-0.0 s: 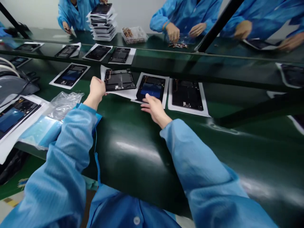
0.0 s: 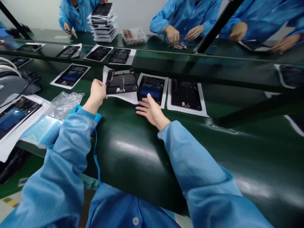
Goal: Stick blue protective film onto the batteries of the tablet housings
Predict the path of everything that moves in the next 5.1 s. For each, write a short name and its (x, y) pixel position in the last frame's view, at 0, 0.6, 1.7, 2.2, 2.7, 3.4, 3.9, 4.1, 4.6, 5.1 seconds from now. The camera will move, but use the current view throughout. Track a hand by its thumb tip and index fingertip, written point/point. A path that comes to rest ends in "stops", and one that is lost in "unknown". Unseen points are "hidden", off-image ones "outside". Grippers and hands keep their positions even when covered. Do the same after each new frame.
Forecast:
black tablet housing on white sheet: hidden (137, 137) (151, 142) stops
blue protective film sheet: hidden hidden (73, 130) (74, 198) (62, 200) (86, 192) (97, 197) (133, 177) (156, 143) (156, 145)
right hand: (148, 94)/(141, 98) (152, 146)/(145, 144) (143, 176)/(143, 163) (69, 214)/(77, 207) (74, 183)/(78, 180) (86, 206)/(87, 205) (110, 202)/(102, 208) (149, 178)/(146, 179) (162, 141)/(167, 143) (163, 143)/(166, 145)

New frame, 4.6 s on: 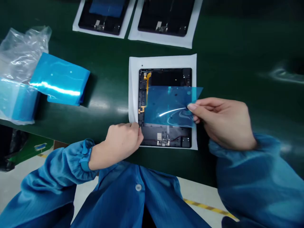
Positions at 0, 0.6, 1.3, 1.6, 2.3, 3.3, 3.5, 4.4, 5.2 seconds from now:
blue protective film sheet: (171, 106) (171, 110) (171, 111) (171, 111) (169, 111) (167, 110) (166, 108) (163, 109) (163, 109)
left hand: (138, 129)/(132, 134) (135, 116)/(139, 117) (135, 116)/(139, 116) (135, 116)/(138, 116) (134, 116)/(138, 116) (136, 115)/(141, 112) (147, 112)/(153, 107) (142, 128)/(145, 85) unknown
right hand: (183, 103)/(188, 106) (184, 106)/(187, 108) (183, 109)/(187, 108) (183, 109)/(187, 108) (183, 108)/(186, 109) (181, 107)/(184, 107) (182, 105)/(184, 101) (151, 115)/(145, 98) (156, 118)/(155, 104)

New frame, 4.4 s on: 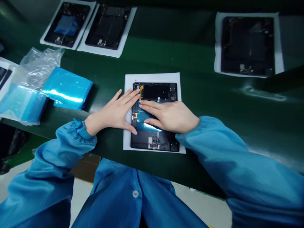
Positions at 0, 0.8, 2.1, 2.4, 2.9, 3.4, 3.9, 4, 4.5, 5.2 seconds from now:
black tablet housing on white sheet: (155, 117) (155, 117) (159, 98) (148, 25) (142, 11) (110, 32) stops
black tablet housing on white sheet: (108, 27) (108, 27) (108, 27) (108, 27) (70, 7) (105, 23) (164, 128) (161, 126) (162, 122) (162, 122)
blue protective film sheet: (155, 117) (155, 117) (158, 99) (147, 29) (141, 13) (111, 33) stops
blue protective film sheet: hidden hidden hidden hidden hidden hidden (70, 89) (75, 93) (57, 172) (55, 170)
right hand: (145, 122)/(140, 107) (148, 124)/(149, 112) (179, 105)/(175, 110) (165, 30)/(163, 52) (138, 44)/(136, 39) (113, 23)/(107, 41) (176, 132)/(169, 135) (180, 132)/(180, 127) (58, 193)/(61, 177) (63, 178)/(64, 165)

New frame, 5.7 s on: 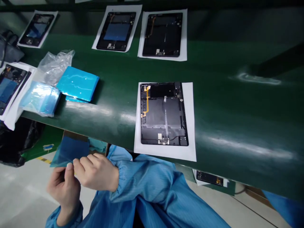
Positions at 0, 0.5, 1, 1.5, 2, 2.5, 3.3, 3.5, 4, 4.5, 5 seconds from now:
blue protective film sheet: (75, 151) (113, 148) (154, 119) (166, 113) (165, 112) (166, 113) (163, 111) (163, 110) (162, 108) (162, 112) (162, 112)
left hand: (71, 163)/(70, 166) (100, 143)/(110, 148) (141, 115)/(139, 99) (138, 130)/(140, 125) (139, 129)/(140, 121) (139, 128)/(140, 121) (136, 130)/(139, 126) (136, 130)/(140, 126) (141, 117)/(143, 112) (163, 111)/(172, 109) (145, 125)/(150, 93)
right hand: (75, 164)/(80, 165) (134, 151)/(127, 147) (165, 117)/(167, 119) (174, 112)/(178, 114) (174, 111)/(177, 113) (175, 113)/(177, 112) (172, 110)/(176, 112) (171, 109)/(176, 112) (173, 110)/(177, 110) (187, 103)/(185, 104) (151, 126)/(147, 112)

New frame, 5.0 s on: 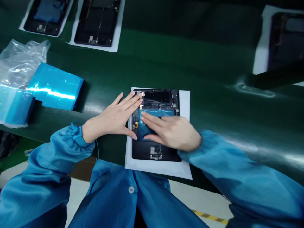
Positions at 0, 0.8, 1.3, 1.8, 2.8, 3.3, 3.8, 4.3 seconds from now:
black tablet housing on white sheet: (156, 124) (156, 124) (156, 124) (155, 128) (159, 30) outside stops
black tablet housing on white sheet: (97, 19) (97, 19) (97, 19) (97, 19) (60, 14) (109, 17) (155, 121) (154, 118)
blue protective film sheet: (156, 124) (156, 124) (156, 124) (155, 128) (159, 28) (149, 2) stops
left hand: (138, 137)/(144, 100) (138, 137)/(143, 98) (141, 123)/(143, 97) (146, 91)/(146, 92) (82, 41)/(77, 36) (113, 54)/(116, 55) (77, 95)/(66, 91) (45, 91)/(49, 95)
right hand: (145, 138)/(141, 122) (165, 141)/(166, 129) (165, 151)/(164, 141) (178, 133)/(190, 120) (175, 31)/(179, 34) outside/(110, 31) (168, 126)/(165, 129) (134, 151)/(133, 139)

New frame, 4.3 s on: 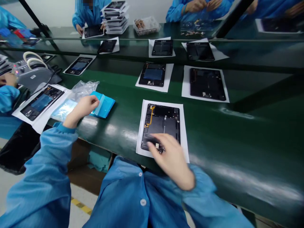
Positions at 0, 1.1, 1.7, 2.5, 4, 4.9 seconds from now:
blue protective film sheet: (99, 104) (68, 167) (93, 154) (167, 127) (166, 129) (164, 129)
left hand: (98, 103)/(97, 105) (71, 168)/(68, 175) (89, 164)/(91, 150) (144, 134)/(144, 130) (144, 140)/(142, 139) (144, 140)/(142, 139)

